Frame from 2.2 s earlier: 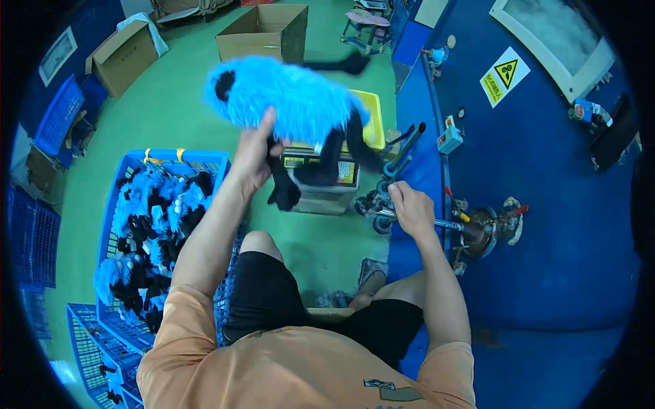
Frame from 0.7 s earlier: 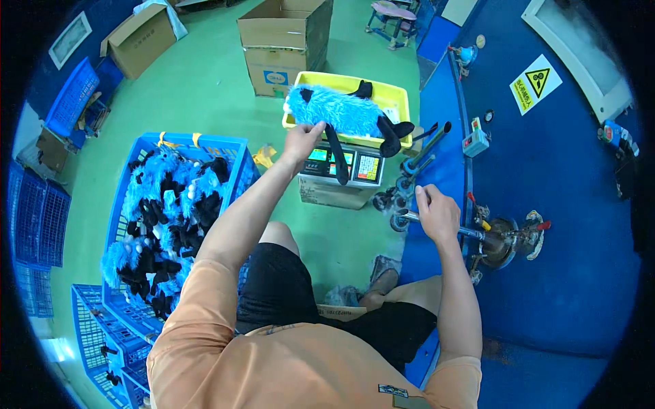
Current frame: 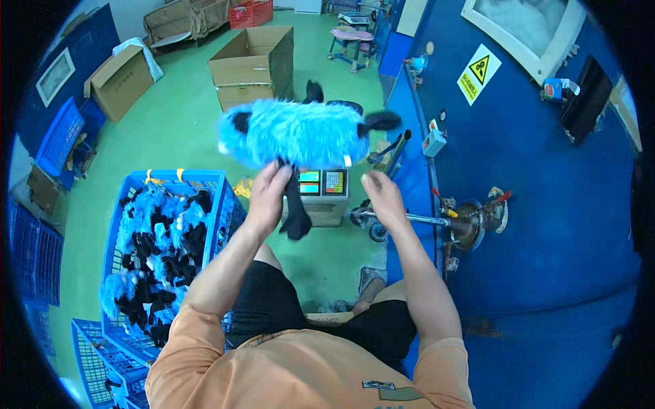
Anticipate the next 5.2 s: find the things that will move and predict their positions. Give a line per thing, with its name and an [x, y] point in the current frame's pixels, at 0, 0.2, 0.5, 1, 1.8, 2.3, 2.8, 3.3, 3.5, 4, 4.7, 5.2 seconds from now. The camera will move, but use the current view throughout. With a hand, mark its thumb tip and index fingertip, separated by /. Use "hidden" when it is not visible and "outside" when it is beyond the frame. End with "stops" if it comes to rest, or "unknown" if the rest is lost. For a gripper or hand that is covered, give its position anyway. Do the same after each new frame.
blue furry plush toy with black limbs: [295, 134] [287, 185] [302, 209] [383, 210] [255, 201] [77, 357] [97, 374] hidden hidden hidden hidden hidden
blue furry plush toy with black limbs: hidden hidden hidden hidden hidden hidden hidden [175, 272] [162, 265] [249, 226] [336, 224] [377, 209]
left hand: [286, 172]/[293, 169] [265, 206]/[276, 201] [299, 214]/[307, 218] [380, 225]/[382, 234] [246, 217]/[253, 229] [92, 339]/[94, 331] [201, 292]/[197, 295] [188, 271]/[191, 276] [162, 261]/[166, 269] [184, 230]/[195, 219] [330, 223]/[328, 216] [403, 258]/[410, 248]
right hand: [367, 179]/[367, 185] [346, 196]/[343, 193] [340, 224]/[344, 204] [443, 218]/[446, 214] [385, 202]/[387, 197] [392, 187]/[395, 189] [396, 193]/[398, 200] [392, 192]/[393, 199] [365, 194]/[369, 197] [280, 237]/[276, 224] [354, 218]/[351, 219] [428, 215]/[435, 201]

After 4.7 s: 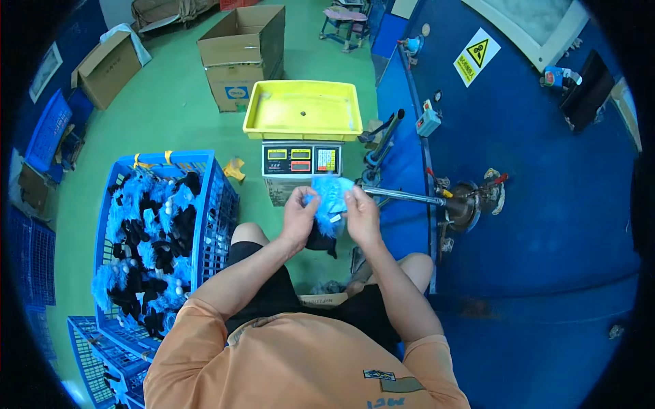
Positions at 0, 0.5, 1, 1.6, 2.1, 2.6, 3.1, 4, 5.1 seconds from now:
blue furry plush toy with black limbs: [330, 202] [371, 187] [374, 177] [383, 182] [403, 187] [415, 199] stops
left hand: [323, 201]/[321, 194] [397, 237]/[404, 227] [345, 182]/[342, 167] [331, 197]/[336, 189] [338, 191]/[341, 186] [356, 193]/[360, 191] [345, 198]/[346, 196] [350, 197]/[352, 196] [350, 188]/[348, 189]
right hand: [348, 196]/[344, 197] [424, 195]/[430, 180] [371, 178]/[378, 175] [392, 170]/[398, 170] [370, 189]/[377, 176] [390, 198]/[396, 192] [377, 196]/[382, 190] [387, 200]/[391, 191] [386, 198]/[389, 191]

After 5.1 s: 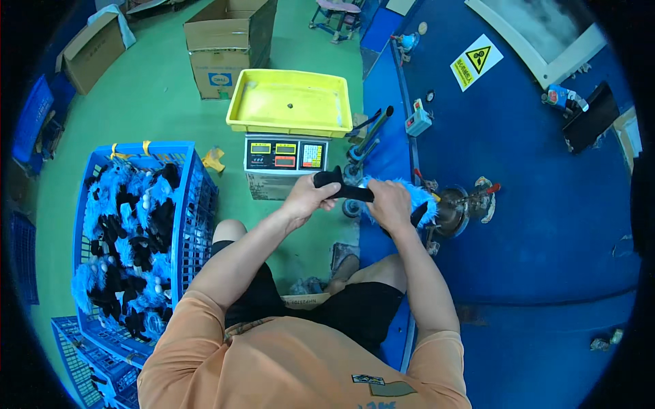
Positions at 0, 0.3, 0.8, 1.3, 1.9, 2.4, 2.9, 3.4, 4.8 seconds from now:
blue furry plush toy with black limbs: [405, 201] [403, 203] [393, 199] [377, 194] [365, 210] [379, 205] [409, 214] [398, 215] [384, 200]
left hand: [339, 189]/[337, 190] [331, 186]/[330, 188] [311, 183]/[311, 186] [295, 201]/[294, 197] [319, 275]/[327, 253] [342, 200]/[341, 184] [352, 204]/[356, 207] [353, 170]/[344, 176] [353, 191]/[350, 175]
right hand: [374, 200]/[378, 193] [369, 200]/[373, 193] [356, 199]/[361, 190] [340, 196]/[342, 186] [366, 224]/[362, 208] [371, 198]/[376, 185] [397, 199]/[401, 191] [384, 195]/[389, 189] [390, 172]/[400, 178]

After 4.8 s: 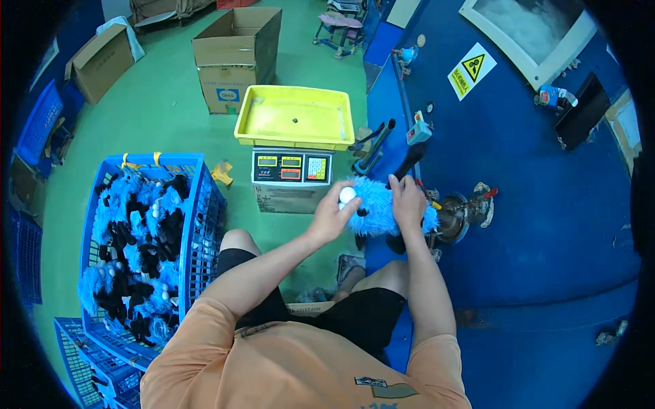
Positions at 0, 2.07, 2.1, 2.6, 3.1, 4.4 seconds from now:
blue furry plush toy with black limbs: [387, 208] [384, 203] [385, 202] [377, 201] [361, 201] [371, 198]
left hand: [356, 198]/[354, 183] [351, 197]/[343, 179] [356, 197]/[348, 179] [351, 199]/[344, 176] [334, 200]/[328, 182] [337, 205]/[327, 183]
right hand: [393, 180]/[402, 186] [374, 203]/[383, 201] [376, 202]/[387, 199] [368, 201]/[381, 198] [358, 199]/[368, 193] [382, 179]/[387, 189]

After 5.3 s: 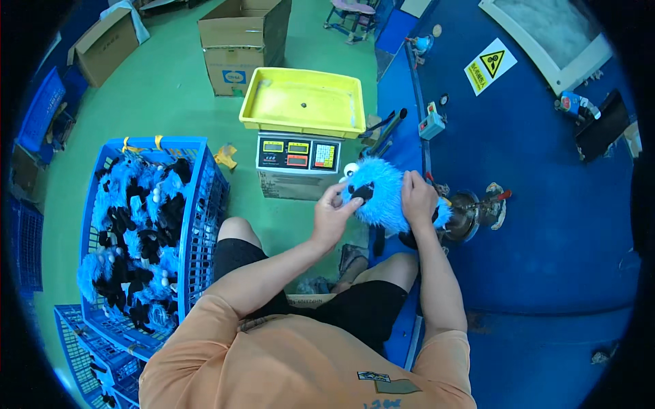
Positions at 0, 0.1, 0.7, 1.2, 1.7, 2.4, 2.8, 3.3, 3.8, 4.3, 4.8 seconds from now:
blue furry plush toy with black limbs: [391, 196] [387, 196] [351, 190] [344, 189] [358, 193] [337, 187] [329, 179] [309, 170] [279, 70] [299, 104] [299, 104]
left hand: [356, 203]/[348, 184] [351, 204]/[343, 185] [348, 208]/[342, 194] [350, 200]/[344, 190] [368, 212]/[366, 213] [345, 197]/[341, 196] [336, 196]/[334, 196] [310, 183]/[307, 184] [284, 107]/[285, 112] [281, 185]/[283, 185] [260, 132]/[260, 137]
right hand: [405, 175]/[411, 187] [401, 175]/[407, 186] [360, 166]/[369, 175] [379, 175]/[387, 183] [389, 180]/[395, 186] [375, 171]/[381, 180] [369, 168]/[374, 176] [364, 167]/[368, 173] [382, 172]/[388, 181] stops

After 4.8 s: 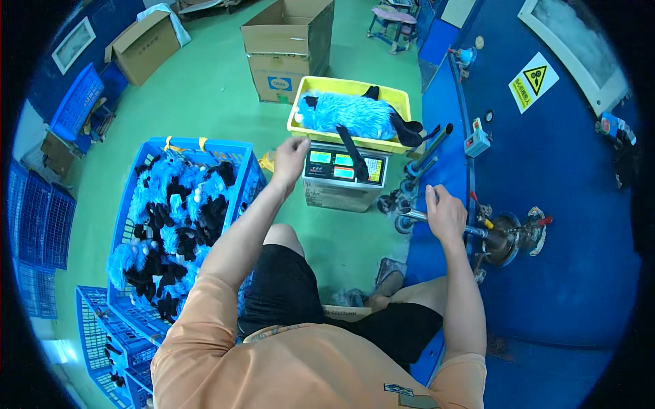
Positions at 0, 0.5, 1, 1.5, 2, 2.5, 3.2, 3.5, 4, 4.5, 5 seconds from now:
blue furry plush toy with black limbs: [346, 116] [349, 116] [254, 118] [84, 348] [99, 354] hidden hidden hidden hidden hidden hidden
blue furry plush toy with black limbs: hidden hidden hidden [183, 278] [183, 278] [182, 262] [204, 269] [367, 252] [443, 230] [432, 231] [427, 214]
left hand: [308, 142]/[308, 146] [345, 112]/[350, 119] [212, 133]/[227, 132] [85, 301]/[85, 301] [221, 270]/[218, 269] [211, 260]/[209, 256] [262, 202]/[264, 175] [345, 219]/[352, 202] [381, 218]/[378, 198] [376, 218]/[379, 209] [399, 221]/[399, 202]
right hand: [430, 190]/[436, 201] [431, 190]/[437, 200] [431, 193]/[438, 202] [447, 191]/[448, 198] [454, 196]/[452, 205] [450, 196]/[447, 203] [322, 222]/[327, 206] [360, 216]/[363, 212] [470, 236]/[470, 236] [395, 216]/[396, 202] [445, 188]/[444, 188]

